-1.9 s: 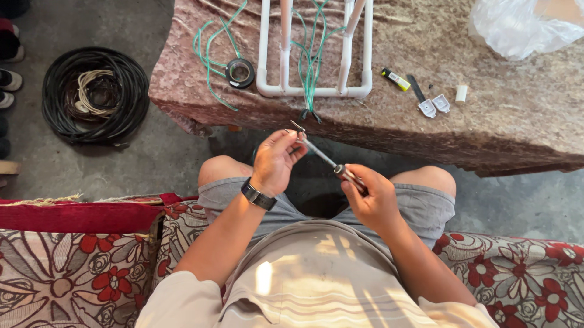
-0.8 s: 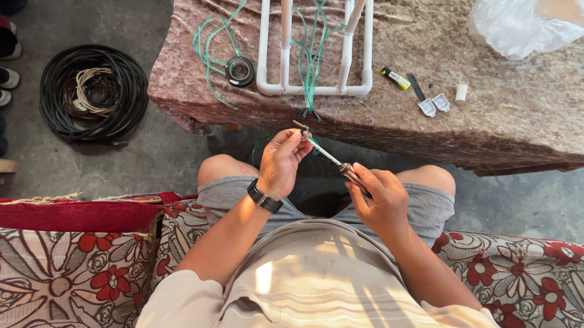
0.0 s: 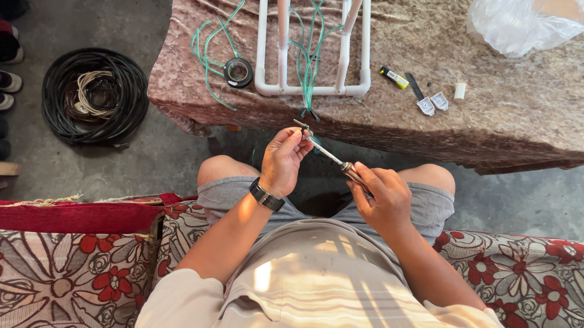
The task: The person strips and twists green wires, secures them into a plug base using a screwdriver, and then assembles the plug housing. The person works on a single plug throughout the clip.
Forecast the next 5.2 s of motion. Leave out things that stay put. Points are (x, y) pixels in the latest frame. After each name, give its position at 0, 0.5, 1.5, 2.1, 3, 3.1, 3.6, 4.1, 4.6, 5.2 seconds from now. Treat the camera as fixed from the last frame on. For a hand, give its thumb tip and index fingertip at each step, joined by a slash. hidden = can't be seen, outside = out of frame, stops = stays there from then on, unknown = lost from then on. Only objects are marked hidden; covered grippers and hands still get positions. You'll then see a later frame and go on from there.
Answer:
screwdriver with red-brown handle: (347, 168) (347, 168) (347, 168) (342, 176) (340, 174) (339, 174) (339, 178) (339, 173) (338, 177) (335, 173)
right hand: (350, 182)/(356, 164) (350, 183)/(358, 164) (351, 183)/(357, 164) (352, 182)/(343, 182) (346, 193)/(347, 178) (347, 196)/(352, 179) (350, 188)/(344, 179) (348, 189)/(351, 172) (349, 185)/(345, 175) (345, 190)/(347, 174)

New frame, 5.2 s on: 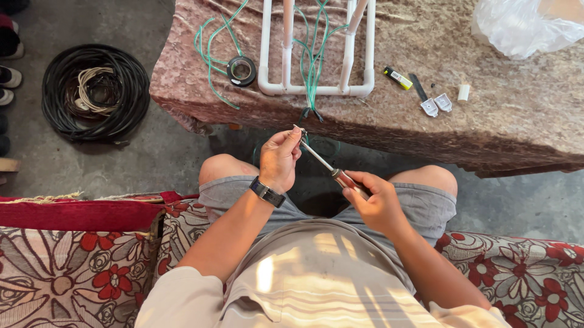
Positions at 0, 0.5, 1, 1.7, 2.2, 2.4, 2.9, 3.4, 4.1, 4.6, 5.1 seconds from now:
screwdriver with red-brown handle: (335, 173) (335, 177) (339, 174) (329, 181) (332, 183) (333, 182) (371, 146) (380, 71) (382, 66) stops
two-pin plug base with green wire: (301, 133) (303, 131) (305, 132) (303, 134) (306, 135) (306, 134) (310, 146) (322, 149) (319, 135) (317, 139) (326, 140)
left hand: (297, 129)/(301, 135) (298, 128)/(300, 134) (300, 128)/(303, 134) (298, 132)/(300, 137) (301, 132)/(303, 139) (301, 132)/(303, 138) (307, 143)/(312, 148) (323, 153)/(326, 144) (320, 136)/(322, 125) (317, 142)/(319, 131) (325, 144)/(326, 134)
right hand: (345, 191)/(347, 175) (349, 183)/(341, 173) (343, 188)/(350, 174) (337, 198)/(332, 190) (341, 187)/(332, 187) (346, 184)/(334, 186) (371, 165)/(370, 151) (371, 97)/(383, 74) (433, 105)/(447, 94) (434, 105)/(443, 93) (427, 106)/(430, 98)

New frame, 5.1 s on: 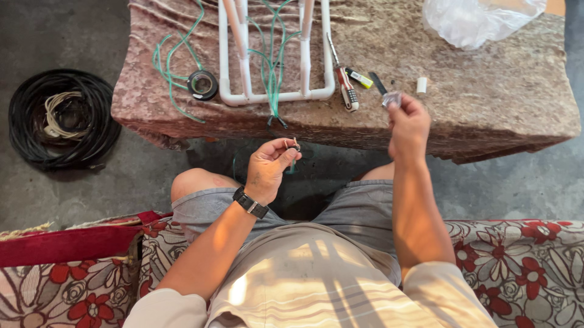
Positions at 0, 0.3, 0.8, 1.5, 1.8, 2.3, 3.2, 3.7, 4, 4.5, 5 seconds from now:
two-pin plug base with green wire: (294, 148) (302, 153) (288, 151) (292, 156) (294, 156) (292, 153) (291, 150) (288, 147) (295, 152) (296, 154) (310, 154)
white plug housing half: (391, 99) (317, 146) (303, 150) (293, 154) (289, 156) (288, 153) (289, 159) (286, 156) (290, 158) (291, 159) (302, 161)
left hand: (293, 151)/(294, 142) (301, 157)/(302, 148) (288, 157)/(288, 146) (292, 165)/(290, 145) (291, 165)/(286, 150) (290, 161)/(285, 149) (289, 155)/(283, 137) (289, 152)/(290, 140) (292, 159)/(293, 143) (292, 160)/(293, 147) (302, 160)/(307, 152)
right hand: (392, 104)/(393, 96) (321, 149)/(322, 141) (311, 152)/(311, 145) (300, 158)/(301, 150) (298, 159)/(302, 151) (298, 162)/(299, 149) (297, 163)/(297, 151) (293, 167)/(293, 153) (302, 158)/(298, 150) (300, 160)/(300, 150) (311, 159)/(304, 145)

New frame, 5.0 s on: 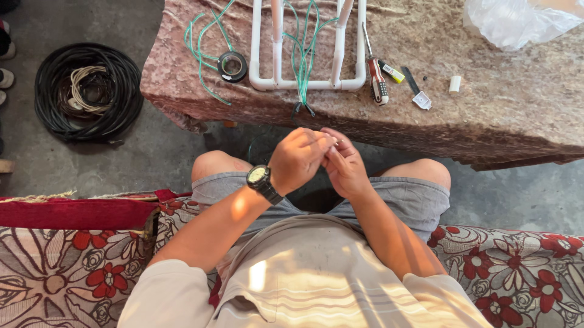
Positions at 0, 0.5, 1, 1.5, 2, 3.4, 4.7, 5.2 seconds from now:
two-pin plug base with green wire: (333, 143) (350, 152) (343, 153) (311, 124) (301, 123) (318, 120) (343, 262) (353, 289)
white plug housing half: (331, 147) (349, 148) (330, 138) (313, 129) (305, 128) (321, 124) (343, 258) (351, 284)
left hand: (326, 148)/(333, 140) (337, 160)/(346, 151) (335, 155)/(342, 146) (309, 130)/(309, 121) (303, 127)/(301, 122) (298, 155)/(295, 153) (265, 211)/(264, 209) (268, 217)/(267, 217)
right hand: (332, 149)/(325, 135) (347, 157)/(335, 133) (346, 156)/(331, 137) (308, 141)/(307, 138) (309, 141)/(305, 137) (323, 128)/(322, 131) (346, 265)/(343, 260) (353, 287)/(351, 281)

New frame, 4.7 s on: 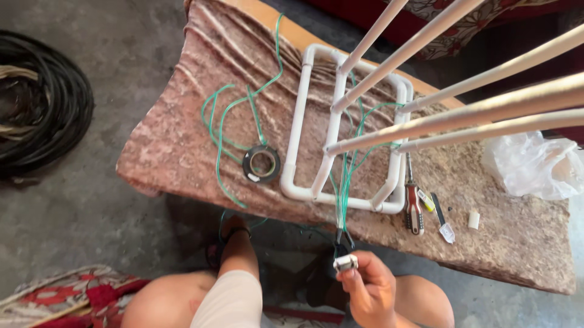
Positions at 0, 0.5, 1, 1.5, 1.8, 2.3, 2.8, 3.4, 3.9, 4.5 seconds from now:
two-pin plug base with green wire: (345, 265) (358, 293) (354, 280) (348, 176) (339, 142) (335, 132) (337, 125) (352, 112) (359, 109) (360, 105)
white plug housing half: (345, 261) (356, 288) (353, 276) (349, 181) (341, 147) (337, 138) (336, 131) (348, 117) (355, 115) (359, 111)
left hand: (256, 209)/(254, 207) (259, 216)/(257, 215) (260, 217)/(259, 218) (282, 211)/(281, 213) (294, 192)/(295, 195) (320, 128)/(323, 123) (332, 118)/(335, 115) (346, 116)/(346, 114) (354, 113)/(354, 110) (359, 116)/(362, 119)
right hand: (349, 268)/(345, 263) (358, 292)/(355, 285) (355, 280)/(353, 275) (351, 185)/(349, 186) (343, 149)/(339, 153) (339, 142)/(336, 146) (340, 134)/(334, 137) (353, 121)/(346, 123) (360, 117)/(353, 120) (360, 114)/(354, 117)

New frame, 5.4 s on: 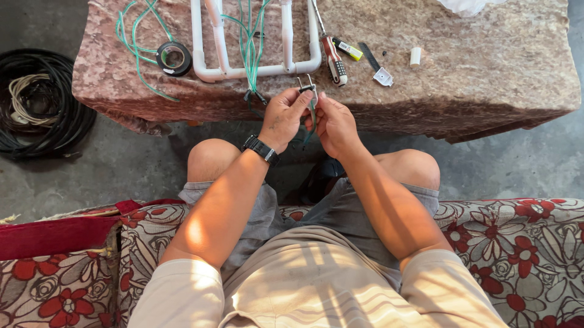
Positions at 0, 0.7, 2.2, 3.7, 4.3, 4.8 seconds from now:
two-pin plug base with green wire: (308, 88) (315, 92) (298, 82) (316, 98) stops
white plug housing half: (310, 96) (316, 98) (300, 90) (318, 106) stops
left hand: (309, 92)/(315, 97) (318, 99)/(317, 100) (301, 86)/(307, 87) (313, 104)/(320, 96) (314, 106)/(317, 96) (311, 104)/(315, 94)
right hand: (323, 95)/(310, 103) (328, 90)/(319, 101) (337, 87)/(334, 93) (323, 101)/(323, 95) (322, 103)/(325, 100) (323, 102)/(328, 103)

